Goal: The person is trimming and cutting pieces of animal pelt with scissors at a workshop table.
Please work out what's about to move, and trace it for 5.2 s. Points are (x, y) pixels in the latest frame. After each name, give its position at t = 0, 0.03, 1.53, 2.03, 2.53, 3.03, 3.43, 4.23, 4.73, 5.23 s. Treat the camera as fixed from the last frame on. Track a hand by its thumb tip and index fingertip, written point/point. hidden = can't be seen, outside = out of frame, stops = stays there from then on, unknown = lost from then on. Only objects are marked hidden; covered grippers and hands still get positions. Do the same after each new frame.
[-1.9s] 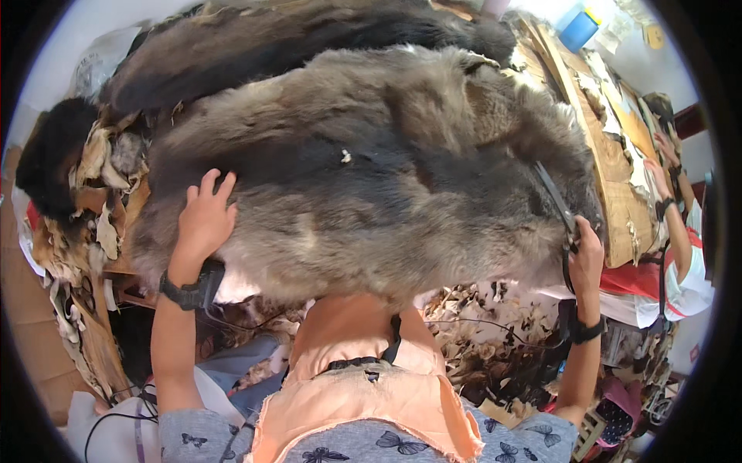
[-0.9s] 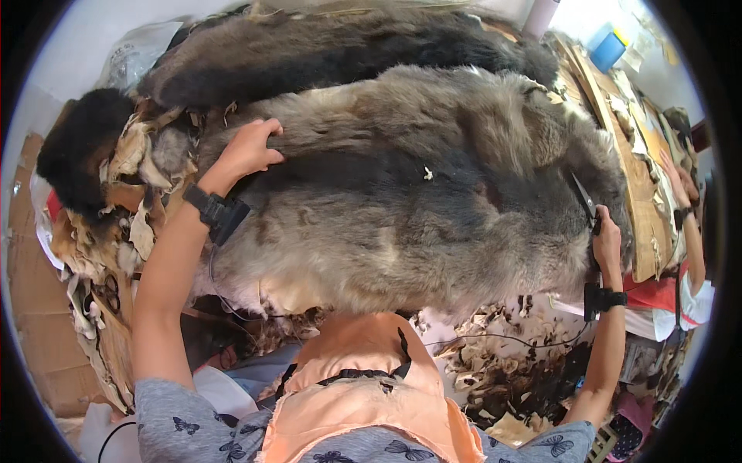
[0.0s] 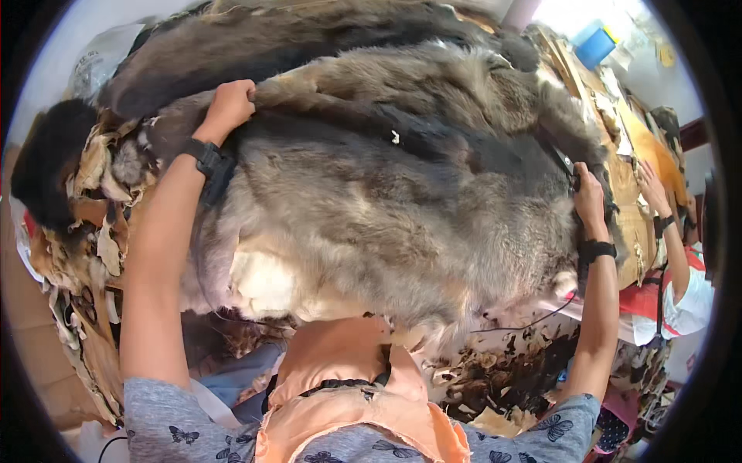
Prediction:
large black-handled scissors: (572, 172) (573, 173) (448, 373) (431, 371) (436, 366) (446, 362) (455, 346) (474, 336) (498, 326) (499, 302)
grey-brown pelt with dark stripe: (388, 185) (390, 185) (447, 219) (464, 223) (482, 234) (472, 216) (458, 209) (441, 204) (428, 206) (415, 206)
left hand: (249, 105)/(245, 98) (248, 107)/(245, 99) (433, 301)/(427, 298) (428, 313)/(430, 312) (462, 312)/(460, 306) (456, 312)/(452, 303) (455, 316)/(455, 305) (446, 323)/(445, 308) (433, 318)/(434, 306) (430, 322)/(429, 310)
right hand: (585, 187)/(579, 165) (586, 188)/(581, 166) (443, 384)/(454, 377) (424, 385)/(435, 369) (431, 383)/(428, 358) (443, 375)/(438, 348) (445, 363)/(445, 353) (469, 350)/(465, 349) (490, 348)/(506, 332) (504, 318)/(499, 320)

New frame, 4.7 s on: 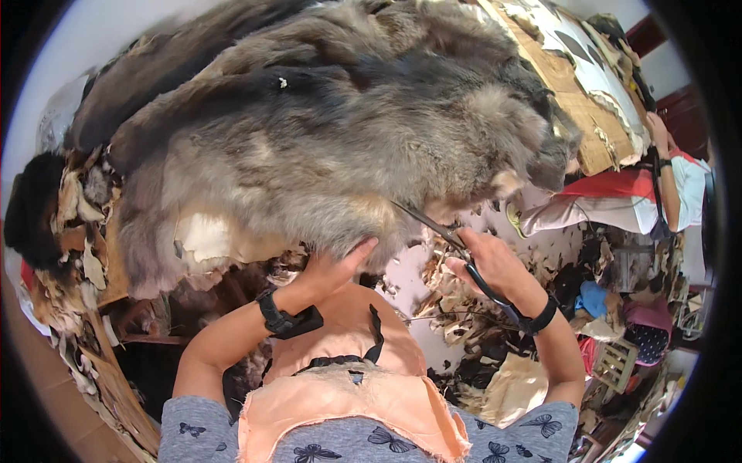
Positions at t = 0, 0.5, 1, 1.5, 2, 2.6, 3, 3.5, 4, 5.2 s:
large black-handled scissors: (452, 238) (441, 211) (472, 209) (431, 193) (439, 219) (413, 223) (390, 214) (388, 215) (377, 208) (429, 237)
grey-brown pelt with dark stripe: (325, 133) (313, 136) (309, 136) (306, 140) (317, 132) (326, 127) (317, 125) (311, 127) (297, 136) (333, 136)
left hand: (370, 242)/(372, 232) (369, 247)/(366, 236) (368, 257)/(362, 231) (354, 261)/(353, 237) (320, 252)/(309, 233) (319, 221)/(312, 199) (308, 215)/(299, 186) (288, 211)/(284, 177) (253, 213)/(254, 188) (254, 259)/(261, 257)
right hand: (449, 263)/(465, 245) (449, 223)/(452, 232) (465, 223)/(473, 203) (444, 215)/(457, 187) (429, 236)/(443, 218) (407, 235)/(419, 228) (405, 222)/(394, 239) (390, 230)/(399, 230) (379, 232)/(397, 223) (422, 260)/(421, 245)

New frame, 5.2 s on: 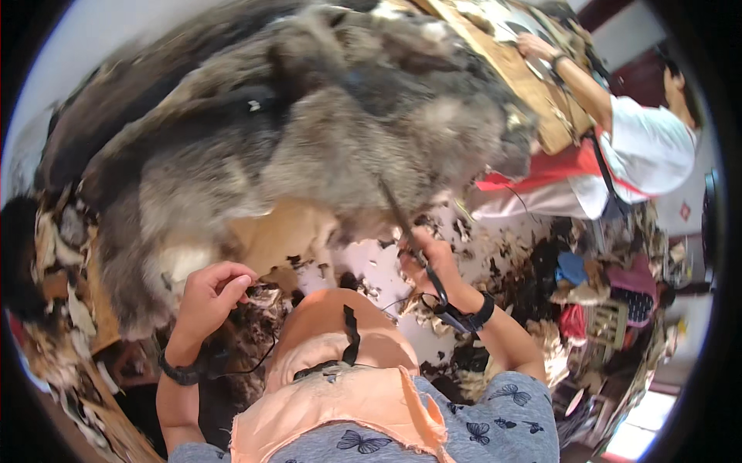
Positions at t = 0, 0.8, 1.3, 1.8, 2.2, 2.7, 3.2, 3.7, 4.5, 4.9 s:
large black-handled scissors: (409, 235) (463, 147) (494, 124) (522, 98) (487, 159) (330, 194) (336, 182) (354, 178) (358, 183) (377, 200)
grey-brown pelt with dark stripe: (307, 150) (341, 140) (284, 164) (301, 162) (258, 167) (269, 172) (269, 168) (269, 171) (267, 165) (268, 164)
left hand: (246, 281)/(252, 279) (366, 223)/(364, 244) (293, 250)/(296, 240) (210, 281)/(202, 257) (209, 268)/(204, 255) (274, 231)/(266, 215) (273, 232)/(257, 223) (274, 222)/(265, 212) (257, 207)/(253, 206) (256, 212)/(260, 202)
right hand: (406, 258)/(403, 244) (464, 163)/(478, 144) (506, 142)/(502, 118) (534, 107)/(529, 88) (479, 161)/(485, 149) (341, 215)/(342, 161) (346, 202)/(351, 166) (353, 196)/(361, 159) (368, 196)/(369, 154) (376, 222)/(384, 186)

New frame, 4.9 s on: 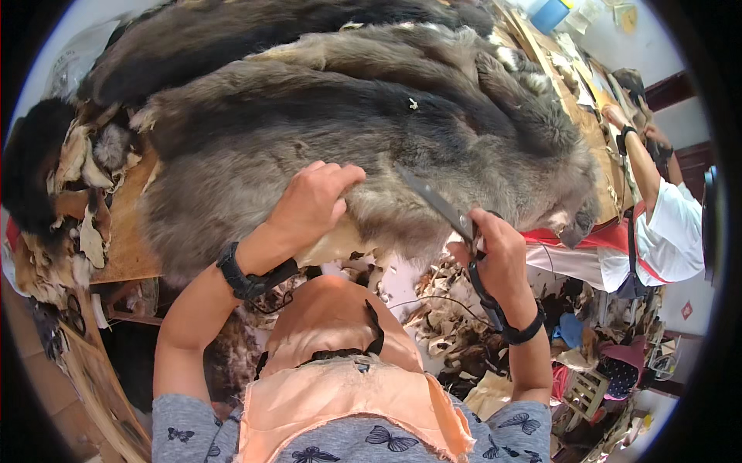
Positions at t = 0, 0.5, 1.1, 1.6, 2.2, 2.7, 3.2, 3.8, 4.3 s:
large black-handled scissors: (461, 223) (461, 233) (455, 213) (458, 218) (436, 214) (429, 217) (433, 220) (419, 218) (416, 218)
left hand: (338, 197)/(346, 188) (338, 200)/(355, 191) (335, 197)/(354, 188) (328, 197)/(343, 186) (322, 200)/(339, 180) (324, 201)/(337, 191) (322, 202)/(334, 192) stops
right hand: (453, 243)/(472, 213) (468, 256)/(484, 224) (471, 228)/(478, 196) (469, 233)/(481, 213) (446, 233)/(460, 209) (436, 236)/(454, 215) (439, 242)/(457, 219) (425, 239)/(444, 217) (421, 243)/(441, 217)

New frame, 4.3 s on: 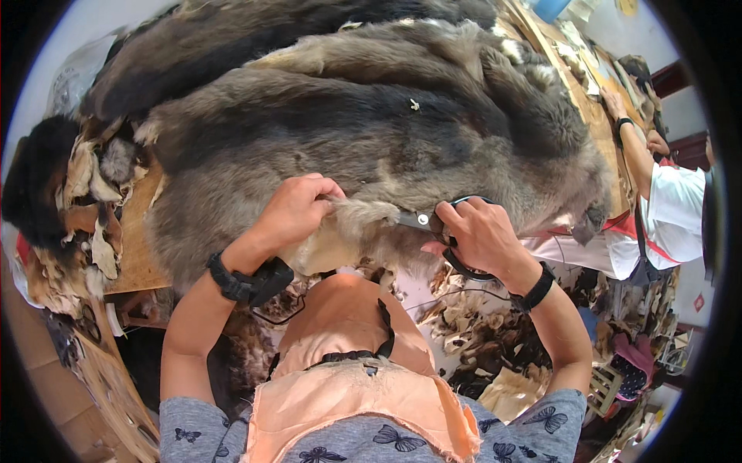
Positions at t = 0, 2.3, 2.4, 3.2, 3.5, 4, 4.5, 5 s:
large black-handled scissors: (423, 220) (416, 217) (415, 215) (502, 181) stops
grey-brown pelt with dark stripe: (368, 154) (375, 157) (374, 156) (370, 157) (371, 168) (378, 171) stops
left hand: (326, 208)/(336, 199) (344, 191)/(345, 193) (344, 192)/(345, 193) (304, 217)/(311, 208) (302, 243)/(310, 234) (355, 253)/(371, 246) (354, 276)/(354, 259) (376, 284)/(393, 251)
right hand: (429, 245)/(449, 218) (424, 233)/(446, 211) (424, 233)/(446, 211) (516, 206)/(517, 180) (524, 203)/(517, 182) (521, 201)/(513, 181) (520, 204)/(513, 180) (519, 207)/(514, 182)

